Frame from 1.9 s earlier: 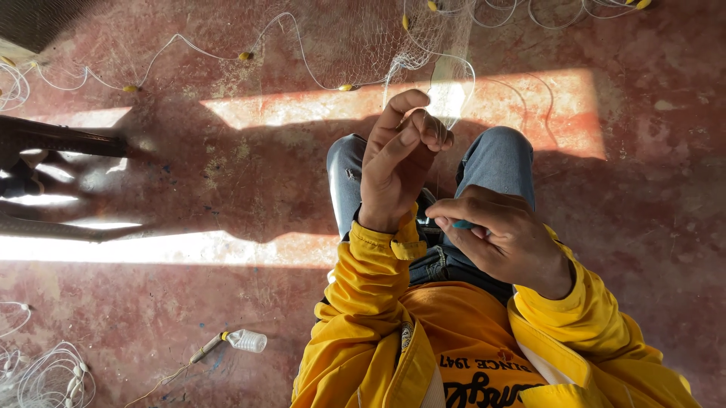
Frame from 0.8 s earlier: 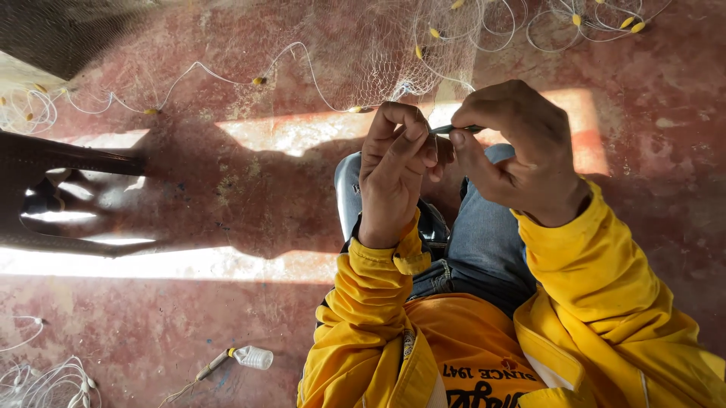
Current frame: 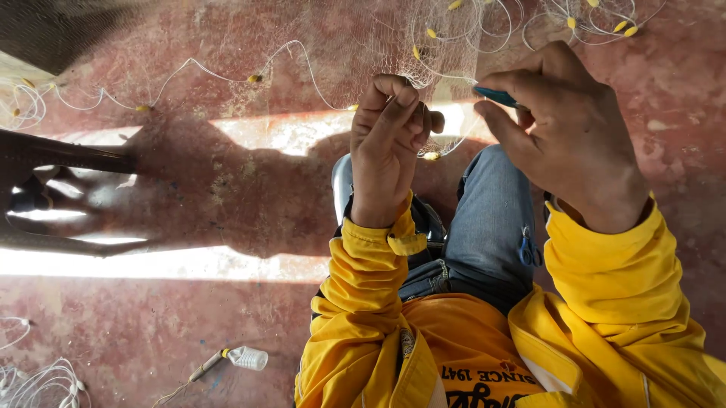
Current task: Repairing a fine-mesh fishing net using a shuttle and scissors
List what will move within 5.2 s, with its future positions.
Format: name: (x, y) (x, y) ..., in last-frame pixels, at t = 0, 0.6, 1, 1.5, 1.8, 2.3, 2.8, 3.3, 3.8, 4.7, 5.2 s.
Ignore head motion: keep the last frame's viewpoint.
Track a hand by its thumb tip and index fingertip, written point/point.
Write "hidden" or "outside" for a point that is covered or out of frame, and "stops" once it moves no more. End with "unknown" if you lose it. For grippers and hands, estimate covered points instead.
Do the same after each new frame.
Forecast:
blue netting shuttle: (499, 96) (544, 118) (516, 150) (490, 180) (482, 185) (473, 193) (454, 190) (433, 186) (443, 125) (631, 151) (522, 269)
fine-mesh fishing net with yellow floats: (431, 62) (429, 68) (421, 70) (421, 73) (420, 75) (426, 73) (413, 66) (406, 62) (410, 55) (416, 58) (431, 59)
left hand: (408, 97)/(408, 101) (415, 89)/(425, 82) (409, 93)/(417, 89) (395, 100)/(406, 89) (383, 108)/(408, 92) (412, 126)/(424, 123) (369, 167)/(366, 168) (333, 178)/(341, 168) (343, 168)/(346, 159) (407, 143)/(392, 128) (445, 138)/(432, 129)
right hand: (478, 106)/(482, 83) (499, 117)/(498, 121) (463, 185)/(454, 186) (452, 179)/(447, 175) (447, 182)/(441, 176) (439, 187)/(430, 178) (460, 189)/(418, 172) (446, 192)/(400, 178) (433, 131)/(429, 111) (676, 195)/(675, 161) (515, 272)/(508, 264)

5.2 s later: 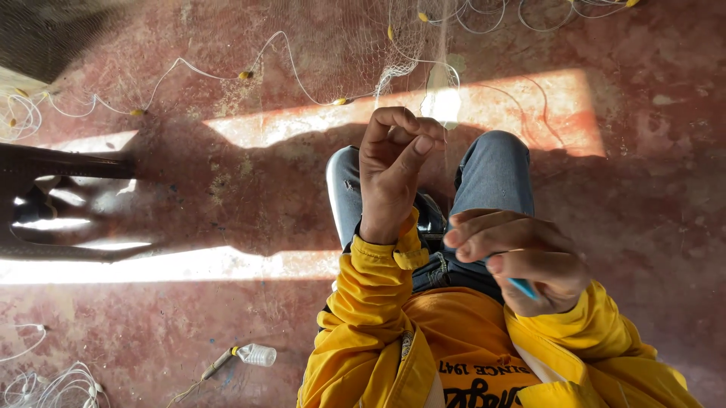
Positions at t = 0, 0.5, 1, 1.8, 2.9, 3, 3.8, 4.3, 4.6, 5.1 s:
blue netting shuttle: (510, 278) (485, 171) (468, 131) (536, 184) (514, 273) (508, 271) (494, 270) (489, 275) (466, 205) (429, 93)
fine-mesh fishing net with yellow floats: (408, 57) (410, 57) (409, 56) (412, 64) (410, 63) (411, 62) (411, 57) (411, 54) (401, 51) (389, 48)
left hand: (428, 140)/(414, 131) (428, 145)/(406, 140) (435, 145)/(415, 142) (386, 132)/(372, 125) (419, 112)/(383, 138) (416, 110)/(381, 139) (427, 127)/(395, 138) (419, 114)/(387, 137) (393, 100)/(376, 129) (404, 95)/(379, 128)
right hand: (503, 281)/(496, 273) (490, 174)/(470, 163) (460, 140)/(450, 115) (529, 191)/(512, 184) (504, 272)/(477, 277) (501, 269)/(473, 277) (487, 272)/(464, 275) (496, 281)/(455, 279) (454, 101)/(447, 105) (424, 110)/(415, 104)

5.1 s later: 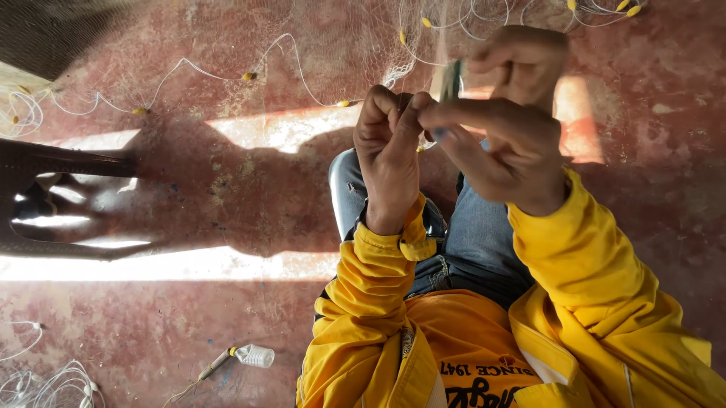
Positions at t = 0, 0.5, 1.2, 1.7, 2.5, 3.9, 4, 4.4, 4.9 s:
blue netting shuttle: (448, 100) (465, 103) (484, 156) (601, 82) (650, 185) (534, 272) (511, 266) (456, 255) (454, 245)
fine-mesh fishing net with yellow floats: (408, 54) (407, 55) (410, 61) (417, 60) (425, 66) (432, 72) (426, 71) (410, 72) (415, 80)
left hand: (421, 101)/(395, 133) (420, 94)/(396, 129) (421, 95)/(400, 128) (402, 98)/(381, 126) (400, 92)/(383, 114) (382, 123)/(363, 127) (363, 128)/(351, 122) (379, 134)/(395, 92) (345, 145)/(351, 136)
right hand: (442, 116)/(434, 110) (465, 89)/(465, 95) (484, 190)/(488, 178) (611, 91)/(596, 67) (718, 204)/(695, 169) (525, 274)/(513, 268) (505, 267)/(493, 261) (456, 259)/(441, 255) (455, 251)/(438, 247)

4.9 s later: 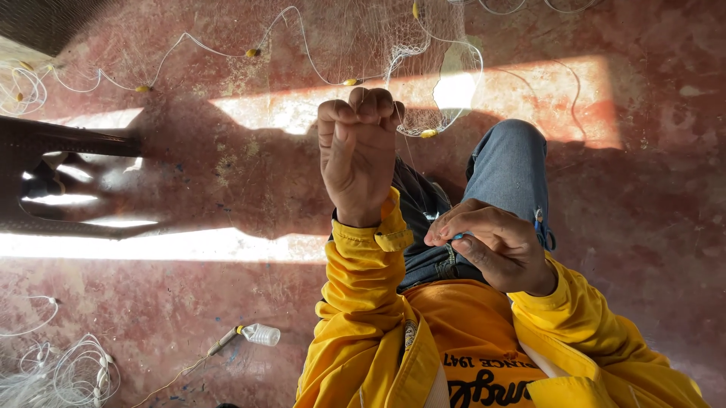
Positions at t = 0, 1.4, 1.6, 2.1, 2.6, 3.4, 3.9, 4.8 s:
blue netting shuttle: (458, 237) (528, 162) (538, 167) (549, 162) (554, 165) (561, 177) (562, 174) (551, 175)
fine-mesh fishing net with yellow floats: (420, 57) (453, 72) (453, 74) (465, 78) (469, 79) (479, 84) (479, 87) (472, 89)
left hand: (343, 129)/(350, 119) (433, 144)/(407, 133) (439, 141)/(410, 125) (452, 148)/(424, 130) (475, 162)/(448, 129) (463, 162)/(437, 138) (447, 167)/(432, 139) (413, 148)/(415, 128)
right hand: (459, 243)/(442, 238) (534, 162)/(532, 159) (549, 162)/(546, 159) (545, 157)/(543, 155) (548, 162)/(544, 163) (526, 181)/(527, 176) (528, 176)/(530, 172) (514, 176)/(517, 173)

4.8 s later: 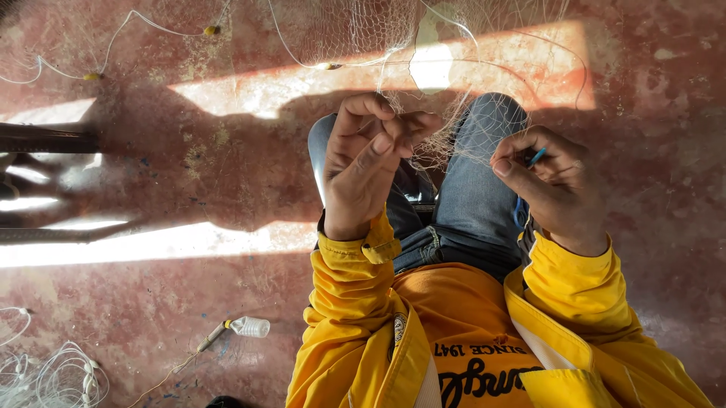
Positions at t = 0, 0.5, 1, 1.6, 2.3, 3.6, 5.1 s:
blue netting shuttle: (535, 158) (532, 156) (526, 157) (521, 155) (522, 150) (455, 272) (480, 143)
fine-mesh fishing net with yellow floats: (448, 68) (452, 66) (452, 61) (449, 57) (435, 50) (430, 47) (416, 43)
left hand: (386, 140)/(387, 117) (396, 142)/(402, 114) (418, 145)/(406, 112) (421, 154)/(391, 132) (413, 157)/(395, 134) (426, 154)/(407, 133) (448, 136)/(415, 126)
right hand: (497, 161)/(500, 157) (495, 159)/(497, 156) (486, 161)/(486, 146) (485, 159)/(480, 140) (501, 154)/(493, 114) (444, 294)/(452, 316) (486, 157)/(468, 127)

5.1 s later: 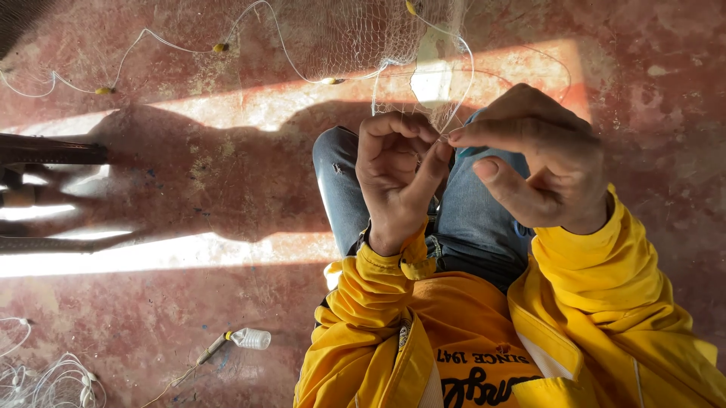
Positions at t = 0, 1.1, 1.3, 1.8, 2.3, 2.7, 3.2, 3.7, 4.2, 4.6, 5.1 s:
blue netting shuttle: (474, 150) (565, 258) (567, 265) (567, 276) (555, 272) (580, 265) (563, 269) (548, 276) (567, 279) (451, 133) (442, 115)
left hand: (445, 144)/(414, 135) (429, 141)/(396, 128) (431, 139)/(398, 127) (444, 129)/(409, 120) (444, 124)/(410, 114) (445, 127)/(414, 117) (446, 136)/(415, 124) (435, 126)/(409, 124) (453, 141)/(408, 126) (417, 122)/(395, 129) (423, 113)/(404, 117)
right hand: (480, 162)/(463, 135) (578, 288)/(575, 284) (573, 290)/(575, 291) (576, 305)/(573, 302) (566, 301)/(556, 298) (588, 295)/(591, 291) (576, 294)/(564, 293) (548, 296)/(543, 294) (547, 293)/(555, 302) (463, 118)/(460, 123) (436, 128)/(428, 112)

